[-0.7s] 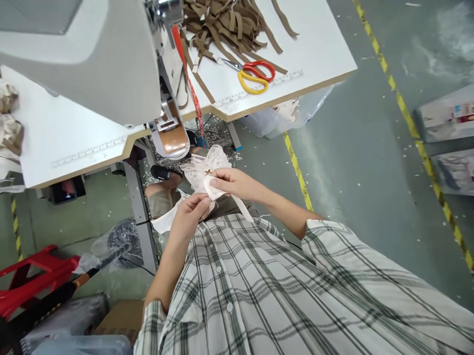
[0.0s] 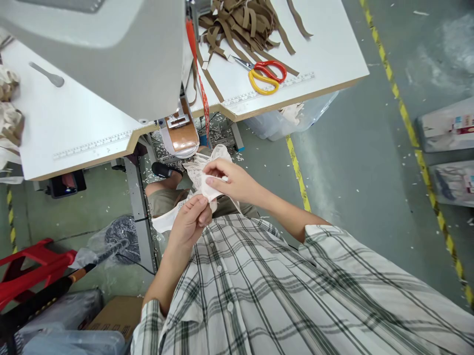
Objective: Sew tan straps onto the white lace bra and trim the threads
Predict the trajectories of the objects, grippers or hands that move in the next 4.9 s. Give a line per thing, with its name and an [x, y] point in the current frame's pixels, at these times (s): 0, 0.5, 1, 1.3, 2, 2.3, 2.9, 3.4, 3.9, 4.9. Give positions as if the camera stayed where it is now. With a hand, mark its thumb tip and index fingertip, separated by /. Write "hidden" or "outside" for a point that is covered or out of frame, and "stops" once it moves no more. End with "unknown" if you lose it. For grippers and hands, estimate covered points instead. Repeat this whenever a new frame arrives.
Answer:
white lace bra: [201, 193] [196, 194] [195, 192] [198, 197] [193, 193] [193, 191] [192, 196] [194, 191] [195, 189] [196, 195]
scissors with red and yellow handles: [261, 73] [261, 73] [261, 73] [259, 67] [281, 77] [257, 179] [226, 193] [224, 194] [227, 193] [250, 167]
left hand: [208, 197]/[207, 210] [203, 197]/[208, 202] [193, 196]/[193, 205] [189, 188]/[186, 204] [192, 184]/[192, 185] [196, 184]/[196, 186] [195, 190]/[194, 188] [198, 191]/[198, 191] [199, 191]/[202, 190] [196, 189]/[194, 192]
right hand: [209, 179]/[207, 176] [207, 195]/[204, 197] [254, 118]/[254, 120] [263, 58]/[268, 53] [279, 83]/[282, 67] [261, 195]/[247, 168] [234, 209]/[219, 183] [223, 199]/[215, 180] [221, 200]/[215, 180] [244, 173]/[243, 155]

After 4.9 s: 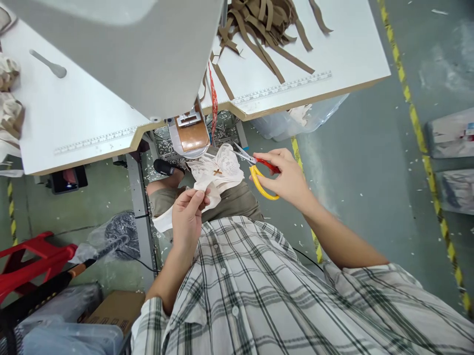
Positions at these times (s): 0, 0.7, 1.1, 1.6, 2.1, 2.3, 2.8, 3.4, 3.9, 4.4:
white lace bra: [203, 197] [198, 193] [173, 197] [179, 197] [188, 187] [193, 187] [187, 195] [192, 196] [194, 193] [196, 191]
scissors with red and yellow handles: [259, 169] [268, 133] [270, 57] stops
black thread snips on a red ribbon: hidden hidden hidden [274, 147] [278, 157] [231, 175] [196, 186] [202, 187] [207, 184] [208, 179]
left hand: [204, 191]/[201, 194] [196, 192]/[190, 188] [138, 188]/[139, 188] [160, 183]/[162, 183] [170, 180]/[174, 177] [176, 181]/[176, 177] [179, 182]/[177, 181] [187, 184]/[185, 185] [190, 186]/[189, 185] [187, 184]/[185, 183]
right hand: [253, 175]/[253, 156] [261, 142]/[264, 118] [232, 95]/[230, 98] [271, 114]/[268, 112] [271, 150]/[265, 152] [228, 180]/[221, 174] [193, 186]/[194, 191] [197, 188]/[199, 197] [200, 188]/[201, 185] [204, 187]/[211, 188]

